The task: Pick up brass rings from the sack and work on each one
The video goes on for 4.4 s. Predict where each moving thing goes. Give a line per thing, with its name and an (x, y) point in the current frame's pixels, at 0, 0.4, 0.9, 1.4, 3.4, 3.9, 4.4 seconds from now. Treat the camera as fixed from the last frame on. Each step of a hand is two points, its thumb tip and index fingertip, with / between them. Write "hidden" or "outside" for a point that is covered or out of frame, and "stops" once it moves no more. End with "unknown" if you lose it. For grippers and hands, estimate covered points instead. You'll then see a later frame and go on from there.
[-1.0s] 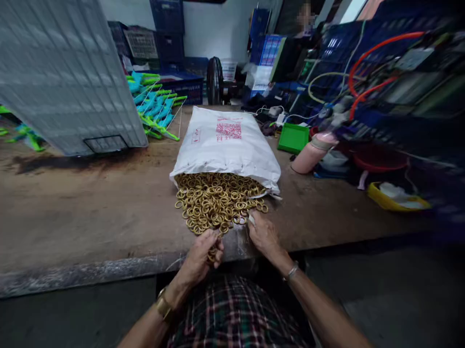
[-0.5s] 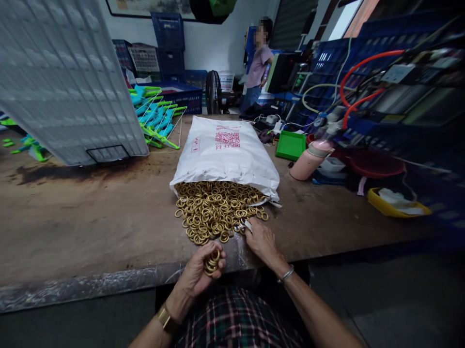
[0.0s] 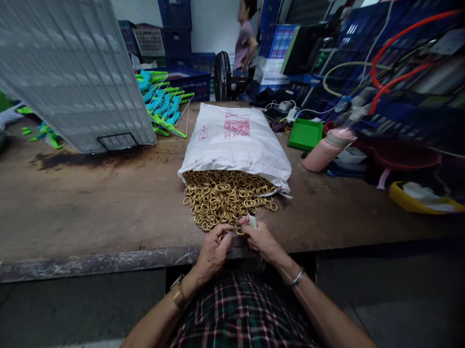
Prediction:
small trimming knife with pale handle: (253, 222) (245, 225) (244, 225) (236, 236) (260, 208) (255, 211) (256, 212)
bunch of brass rings: (220, 238) (220, 238) (227, 237) (226, 237) (232, 223) stops
left hand: (232, 235)/(234, 231) (232, 233)/(233, 238) (232, 233)/(232, 241) (227, 232)/(228, 240) (240, 213)/(238, 214) (242, 210)/(240, 218) (239, 210)/(235, 218)
right hand: (241, 227)/(240, 224) (234, 225)/(235, 231) (234, 225)/(235, 235) (240, 241)/(232, 241) (248, 206)/(249, 215) (246, 209)/(247, 218) (244, 213)/(244, 208)

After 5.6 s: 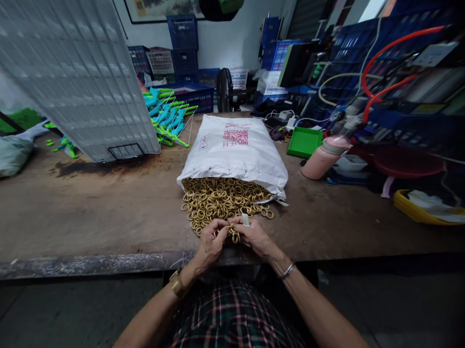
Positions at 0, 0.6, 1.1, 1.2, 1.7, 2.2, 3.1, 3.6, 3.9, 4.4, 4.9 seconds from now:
small trimming knife with pale handle: (246, 220) (245, 221) (239, 222) (242, 219) (234, 231) (234, 223) (237, 221) (240, 223) (243, 221) (232, 224) (235, 222)
bunch of brass rings: (222, 232) (219, 234) (223, 235) (223, 235) (220, 233) (217, 234) (209, 245) (208, 243) (206, 235) stops
left hand: (230, 227)/(230, 228) (226, 223)/(225, 227) (229, 227)/(229, 233) (229, 226)/(228, 232) (228, 225)/(226, 233) (226, 228)/(224, 237) (218, 227)/(216, 232) (216, 226)/(210, 233) (217, 228)/(212, 230) (218, 228)/(213, 228) (216, 226)/(212, 223)
right hand: (232, 225)/(229, 224) (233, 219)/(232, 222) (231, 219)/(234, 227) (234, 219)/(236, 227) (240, 235)/(233, 233) (240, 227)/(235, 224) (226, 222)/(226, 228) (228, 223)/(228, 229) (233, 222)/(230, 220) (221, 226)/(218, 225) (225, 223)/(226, 230)

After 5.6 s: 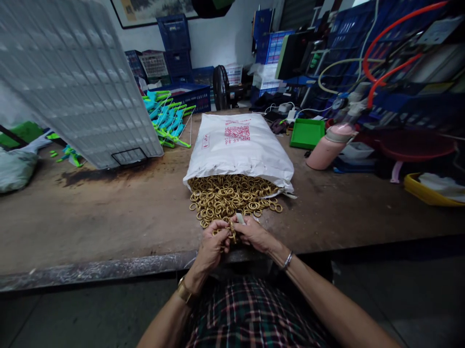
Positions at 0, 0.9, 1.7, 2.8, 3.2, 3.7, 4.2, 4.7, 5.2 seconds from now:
small trimming knife with pale handle: (240, 219) (241, 221) (241, 220) (239, 228) (239, 231) (246, 217) (244, 225) (240, 229) (239, 228)
left hand: (231, 229)/(227, 227) (229, 226)/(229, 231) (234, 227)/(235, 234) (234, 227)/(232, 235) (233, 231)/(232, 238) (227, 223)/(228, 228) (223, 220)/(226, 228) (224, 226)/(225, 228) (226, 226)/(226, 231)
right hand: (229, 224)/(230, 227) (231, 220)/(238, 232) (233, 219)/(240, 229) (248, 231)/(239, 229) (245, 233)/(237, 232) (237, 217)/(233, 224) (234, 227)/(236, 231) (232, 227)/(233, 230) (232, 227)/(229, 228)

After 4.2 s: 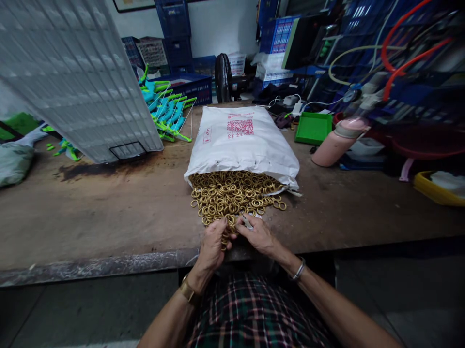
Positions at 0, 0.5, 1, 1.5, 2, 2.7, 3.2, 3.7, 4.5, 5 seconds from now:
left hand: (226, 219)/(229, 226) (227, 224)/(228, 226) (230, 225)/(229, 229) (233, 227)/(233, 231) (232, 225)/(233, 231) (232, 228)/(232, 234) (225, 222)/(228, 228) (230, 228)/(226, 228) stops
right hand: (237, 225)/(239, 230) (235, 225)/(236, 228) (235, 225)/(232, 226) (234, 221)/(236, 229) (245, 225)/(239, 227) (250, 226)/(244, 224) (234, 221)/(228, 228) (234, 224)/(234, 226) stops

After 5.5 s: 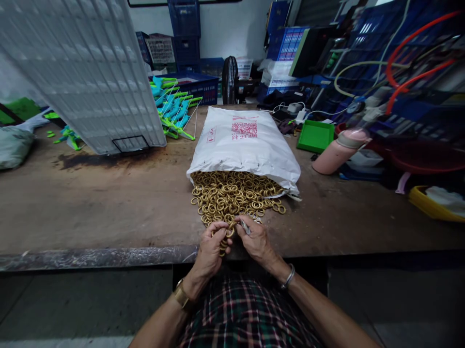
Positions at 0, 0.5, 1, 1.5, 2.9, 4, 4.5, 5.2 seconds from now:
small trimming knife with pale handle: (246, 227) (244, 225) (245, 226) (244, 228) (239, 236) (247, 219) (240, 227) (236, 227)
bunch of brass rings: (225, 243) (223, 243) (220, 245) (222, 244) (219, 238) (216, 236) (218, 250) (220, 246)
left hand: (227, 227)/(226, 226) (227, 228)/(226, 227) (226, 228)/(222, 224) (228, 228)/(230, 226) (231, 231)/(230, 234) (224, 235)/(222, 237) (223, 232)/(222, 238) (225, 228)/(225, 229)
right hand: (238, 224)/(233, 221) (234, 225)/(230, 225) (236, 225)/(238, 231) (234, 227)/(233, 230) (238, 237)/(236, 240) (243, 218)/(242, 225) (230, 227)/(229, 233) (229, 226)/(229, 232)

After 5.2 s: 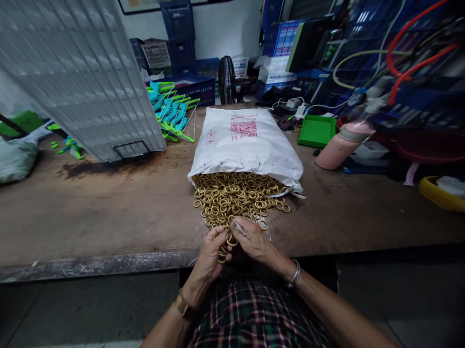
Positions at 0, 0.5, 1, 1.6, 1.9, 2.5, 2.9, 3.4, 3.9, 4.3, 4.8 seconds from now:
small trimming knife with pale handle: (240, 229) (240, 230) (242, 228) (245, 227) (237, 236) (236, 237) (236, 235) (253, 221) (247, 227) (245, 231) (246, 236)
left hand: (229, 231)/(229, 231) (229, 229)/(229, 230) (230, 229)/(230, 234) (230, 231)/(230, 235) (230, 231)/(230, 234) (231, 233)/(230, 240) (229, 235)/(229, 241) (232, 236)/(231, 241) (237, 239)/(236, 245) (235, 238)/(235, 243) (226, 237)/(231, 238)
right hand: (233, 228)/(234, 235) (237, 231)/(233, 233) (232, 225)/(236, 234) (238, 226)/(237, 233) (242, 240)/(236, 240) (243, 240)/(236, 238) (242, 240)/(235, 235) (241, 219)/(243, 230) (238, 225)/(239, 237) (234, 229)/(240, 241) (233, 236)/(233, 240)

